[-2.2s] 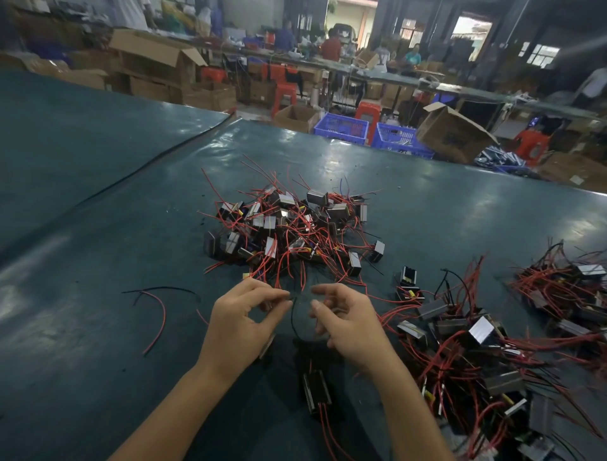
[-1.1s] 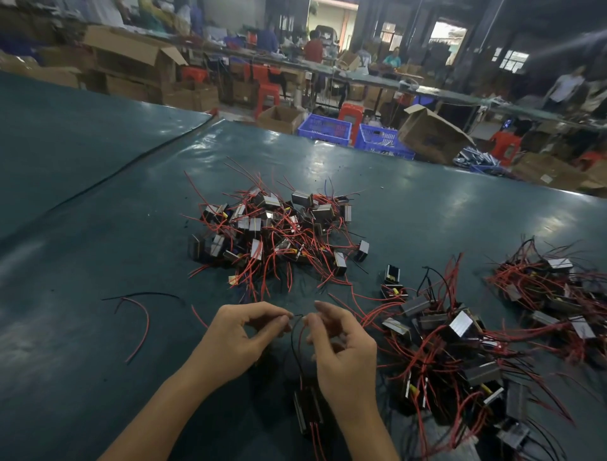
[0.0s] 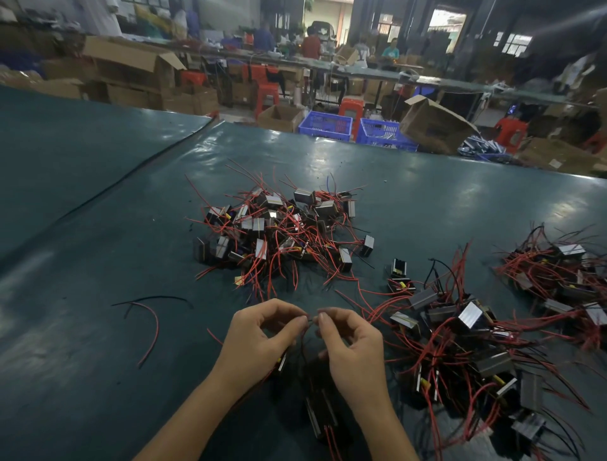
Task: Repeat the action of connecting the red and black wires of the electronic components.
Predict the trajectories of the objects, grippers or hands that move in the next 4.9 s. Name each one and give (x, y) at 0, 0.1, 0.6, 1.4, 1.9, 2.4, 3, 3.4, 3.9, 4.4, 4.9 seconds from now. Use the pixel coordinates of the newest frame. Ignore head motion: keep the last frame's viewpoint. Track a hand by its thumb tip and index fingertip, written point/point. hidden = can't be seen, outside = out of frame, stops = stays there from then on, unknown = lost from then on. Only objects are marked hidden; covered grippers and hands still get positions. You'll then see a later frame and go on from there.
black electronic module with red and black wires: (322, 413) (320, 412) (323, 414) (323, 421) (324, 421) (323, 421) (322, 422) (321, 423) (322, 428) (320, 422) (318, 423)
left hand: (305, 321)/(307, 319) (304, 322)/(308, 320) (304, 323)/(307, 320) (305, 328)/(307, 324) (304, 331)/(314, 330) (303, 331)/(310, 340) (302, 325)/(310, 336) (307, 338)/(311, 344) (316, 344)/(316, 348) (309, 332)/(311, 335) (311, 335)/(307, 338)
right hand: (320, 317)/(315, 318) (314, 316)/(310, 319) (321, 312)/(315, 321) (315, 319)/(304, 326) (311, 324)/(305, 331) (311, 327)/(311, 329) (307, 330)/(309, 328) (312, 332)/(308, 336) (322, 343)/(328, 357) (314, 330)/(315, 334) (313, 337)/(317, 356)

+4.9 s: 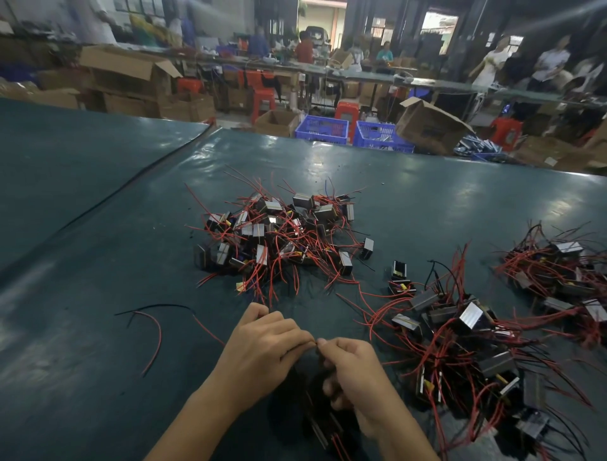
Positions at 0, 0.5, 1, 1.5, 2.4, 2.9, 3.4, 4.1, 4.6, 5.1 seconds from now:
black electronic module with red and black wires: (323, 427) (320, 426) (320, 435) (314, 426) (313, 427) (311, 433) (312, 434) (308, 435) stops
left hand: (314, 339)/(310, 342) (310, 338)/(316, 339) (314, 341)/(312, 344) (307, 331)/(307, 333) (306, 336)/(309, 337) (304, 339)/(310, 344) (317, 348)/(313, 350) (306, 338)/(310, 346) (311, 340)/(309, 343) (307, 329)/(310, 335)
right hand: (316, 340)/(320, 360) (313, 341)/(316, 341) (314, 341)/(312, 355) (314, 336)/(312, 339) (310, 342)/(310, 348) (304, 341)/(306, 340) (316, 341)/(316, 365) (313, 338)/(311, 340) (312, 340)/(314, 356) (313, 335)/(311, 339)

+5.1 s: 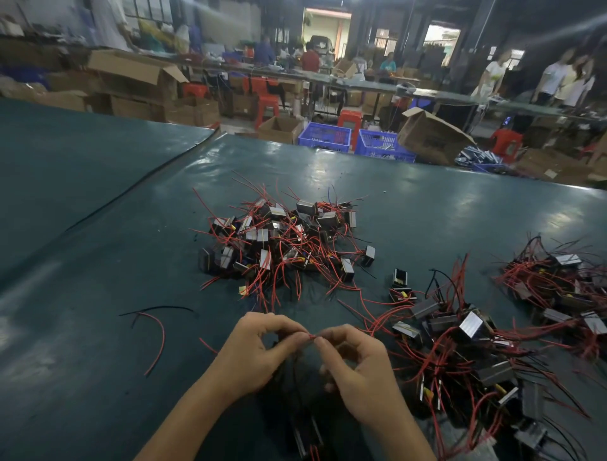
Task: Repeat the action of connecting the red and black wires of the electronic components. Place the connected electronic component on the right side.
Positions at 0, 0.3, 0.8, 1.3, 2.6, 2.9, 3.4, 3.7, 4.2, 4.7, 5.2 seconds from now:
black electronic module with red and black wires: (306, 437) (304, 438) (301, 431) (296, 439) (296, 438) (299, 436) (304, 422) (309, 415) (391, 322) (455, 307) (440, 318)
black electronic module with yellow part and wires: hidden hidden hidden hidden hidden hidden (304, 364) (315, 358) (409, 289) (481, 280) (472, 297)
left hand: (310, 334)/(313, 340) (311, 339)/(315, 344) (309, 337)/(311, 341) (312, 344)/(314, 346) (317, 344)/(312, 345) (316, 342)/(319, 336) (287, 316)/(291, 310) (282, 316)/(288, 312) (272, 308)/(280, 299) (273, 304)/(286, 308) (274, 306)/(282, 303)
right hand: (315, 340)/(314, 345) (316, 342)/(320, 352) (316, 338)/(313, 337) (312, 341)/(309, 348) (317, 337)/(312, 355) (325, 330)/(319, 344) (326, 329)/(329, 342) (337, 324)/(330, 337) (454, 260)/(439, 261) (512, 239)/(514, 242) (339, 260)/(342, 249)

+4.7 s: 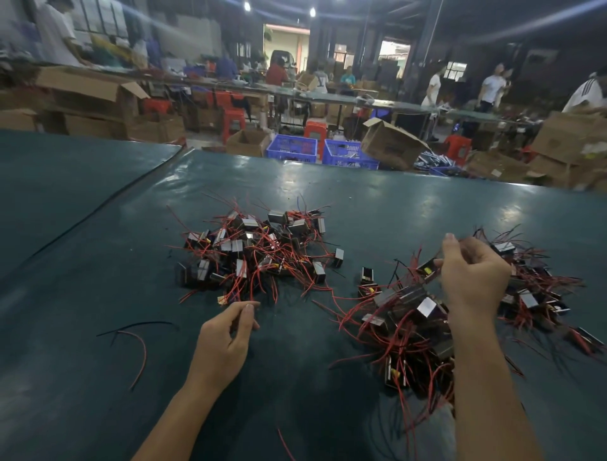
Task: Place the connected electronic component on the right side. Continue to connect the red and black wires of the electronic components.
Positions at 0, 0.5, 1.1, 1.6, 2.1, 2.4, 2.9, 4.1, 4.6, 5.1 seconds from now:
black electronic module with red and black wires: (412, 296) (399, 305) stops
black electronic module with yellow part and wires: (428, 269) (423, 285) stops
black and silver module with red and black wires: (319, 272) (318, 269) (317, 278) (291, 303) (276, 322) (273, 313) (284, 322) (279, 342) (241, 328) (208, 316)
left hand: (250, 309)/(263, 311) (252, 311)/(260, 308) (260, 318)/(262, 305) (257, 310)/(264, 306) (265, 309)/(269, 314) (258, 304)/(260, 309) (235, 299)/(253, 313) (283, 336)/(288, 326) (259, 313)/(257, 313) (229, 297)/(230, 298)
right hand: (449, 233)/(453, 235) (309, 263)/(312, 253) (309, 276)/(316, 272) (305, 300)/(287, 304) (347, 299)/(281, 311) (295, 317)/(290, 306) (307, 315)/(298, 320) (295, 324)/(289, 323) (273, 292)/(272, 294) (231, 260)/(229, 237)

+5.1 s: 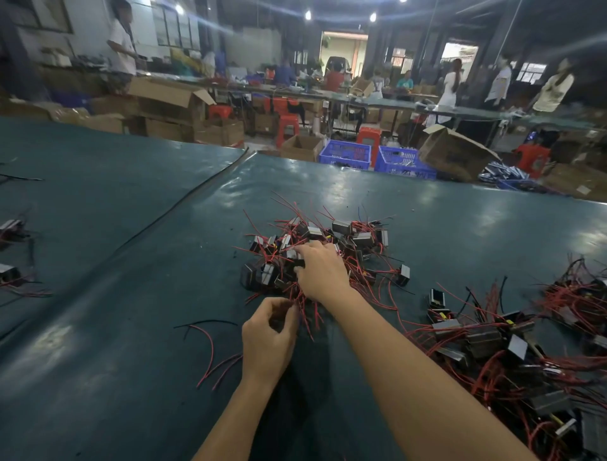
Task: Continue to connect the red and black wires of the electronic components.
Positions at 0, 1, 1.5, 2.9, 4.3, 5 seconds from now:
black and silver module with red and black wires: (276, 323) (291, 331) (312, 344) (319, 360) (356, 359) (349, 351)
black and silver module with red and black wires: (302, 255) (458, 303) (479, 335) (399, 372) (415, 366) (394, 382)
left hand: (296, 306)/(297, 307) (307, 318)/(308, 308) (330, 335)/(336, 333) (324, 322)/(327, 322) (349, 366)/(357, 360) (325, 347)/(342, 339)
right hand: (296, 267)/(295, 244) (448, 280)/(446, 277) (491, 332)/(502, 329) (355, 350)/(352, 357) (399, 341)/(396, 345) (375, 392)/(360, 373)

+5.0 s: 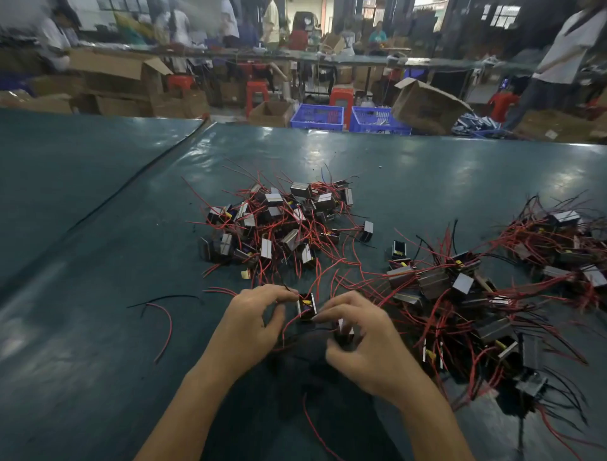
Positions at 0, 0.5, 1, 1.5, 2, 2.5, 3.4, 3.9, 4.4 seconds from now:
black and silver module with red and black wires: (345, 329) (341, 320) (337, 312) (332, 312) (339, 315) (350, 314) (344, 316) (347, 318) hidden
left hand: (282, 306)/(297, 296) (315, 319)/(314, 289) (314, 317)/(311, 288) (292, 301)/(299, 286) (287, 299)/(294, 287) (305, 299)/(286, 246) (315, 307)/(324, 302) (313, 306)/(323, 304) (320, 310)/(327, 308)
right hand: (327, 341)/(312, 325) (309, 364)/(316, 347) (296, 346)/(306, 329) (289, 367)/(298, 351) (294, 354)/(308, 353) (331, 301)/(321, 291) (317, 304)/(312, 298) (318, 306)/(317, 299) (320, 307)/(324, 288)

